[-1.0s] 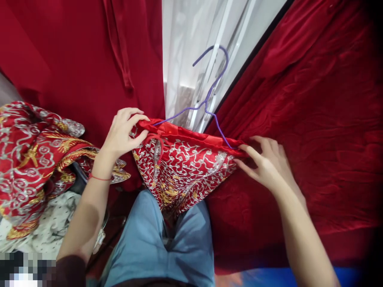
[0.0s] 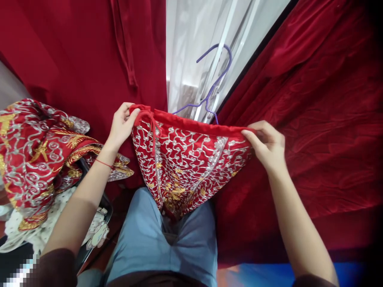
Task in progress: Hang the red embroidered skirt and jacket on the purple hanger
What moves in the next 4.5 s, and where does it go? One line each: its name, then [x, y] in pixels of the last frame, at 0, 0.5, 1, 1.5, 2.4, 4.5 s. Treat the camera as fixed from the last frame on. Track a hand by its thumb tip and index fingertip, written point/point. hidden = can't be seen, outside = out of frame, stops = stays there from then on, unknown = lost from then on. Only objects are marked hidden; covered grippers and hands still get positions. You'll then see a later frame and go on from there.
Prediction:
red embroidered skirt: [183, 161] [176, 164] [160, 150] [152, 140] [176, 182] [176, 182]
red and gold embroidered jacket: [45, 155] [45, 155] [45, 155] [45, 155] [45, 155] [118, 176]
left hand: [140, 109]/[138, 111] [137, 116]/[138, 124] [133, 120]/[136, 128] [132, 120]/[135, 128] [127, 162]/[127, 155] [97, 116]/[88, 115]
right hand: [243, 131]/[245, 133] [232, 141]/[229, 144] [229, 140]/[230, 145] [226, 140]/[232, 150] [217, 153]/[227, 146] [135, 148]/[148, 153]

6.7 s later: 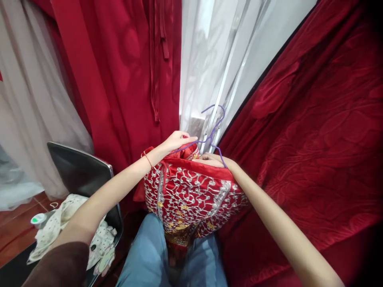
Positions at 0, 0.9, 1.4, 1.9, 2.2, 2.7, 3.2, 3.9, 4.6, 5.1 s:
red and gold embroidered jacket: [183, 153] [189, 150] [175, 137] [137, 174] [143, 159] [162, 166] [162, 170] [164, 163] [173, 163] [174, 165]
left hand: [200, 136]/[188, 144] [167, 147]/[165, 146] [163, 120]/[163, 122] [154, 152]/[152, 148] [133, 133]/[136, 129] [179, 194]/[174, 195] [222, 155]/[216, 154] [222, 154]/[218, 154] [231, 159]/[223, 151] [234, 158]/[223, 157]

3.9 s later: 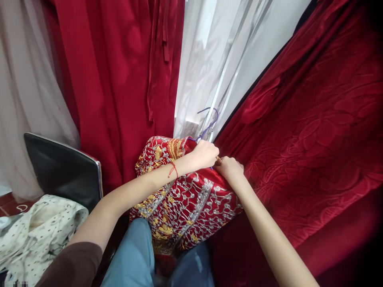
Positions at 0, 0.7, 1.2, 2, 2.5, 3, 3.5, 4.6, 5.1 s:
red and gold embroidered jacket: [157, 163] [166, 163] [168, 165] [176, 175] [175, 175] [185, 179] [187, 185] stops
left hand: [215, 156]/[211, 156] [223, 161]/[216, 154] [226, 160]/[215, 159] [213, 157]/[213, 152] [213, 151]/[212, 151] [210, 152]/[215, 151] [167, 140]/[168, 143] [156, 144]/[148, 151] [146, 174]/[136, 163]
right hand: [215, 164]/[219, 164] [255, 178]/[257, 183] [237, 212]/[240, 207] [207, 202]/[205, 203] [210, 192]/[206, 193] [180, 191]/[180, 197] [219, 169]/[216, 173] [199, 174]/[195, 181] [192, 192]/[191, 191]

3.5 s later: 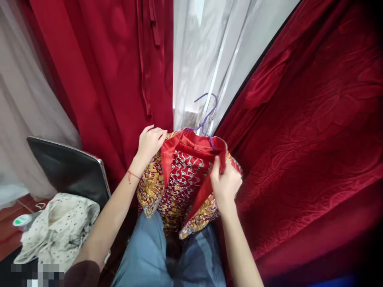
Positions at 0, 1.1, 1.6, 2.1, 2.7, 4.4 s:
red and gold embroidered jacket: [189, 175] [186, 176] [186, 175] [185, 171] [185, 173] [187, 167]
left hand: [166, 133]/[167, 136] [155, 137]/[147, 145] [148, 168]/[137, 157] [155, 202]/[155, 203] [170, 211]/[167, 208] [169, 217]/[167, 219]
right hand: [220, 158]/[218, 162] [200, 164]/[196, 171] [194, 181]/[193, 181] [195, 217]/[191, 221] [182, 213]/[182, 217] [175, 216]/[176, 226]

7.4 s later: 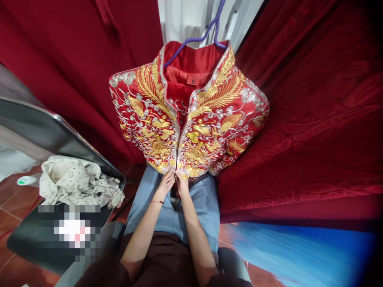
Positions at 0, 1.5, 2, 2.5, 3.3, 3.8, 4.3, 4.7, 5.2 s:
left hand: [173, 169]/[170, 175] [172, 169]/[172, 175] [173, 169]/[172, 175] [174, 169]/[171, 176] [174, 165]/[169, 173] [176, 166]/[171, 175] [175, 169]/[172, 163] [176, 168]/[178, 163] [176, 168]/[175, 161]

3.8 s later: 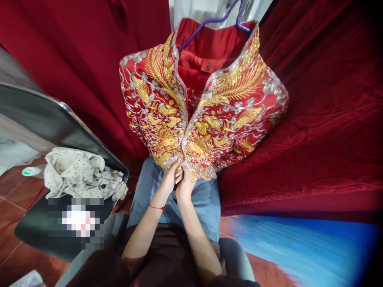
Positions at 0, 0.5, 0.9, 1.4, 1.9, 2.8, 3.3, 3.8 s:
left hand: [182, 159]/[177, 169] [180, 163]/[177, 157] [182, 161]/[184, 157] [182, 162]/[181, 155] [182, 163]/[176, 154] [178, 170]/[176, 166] stops

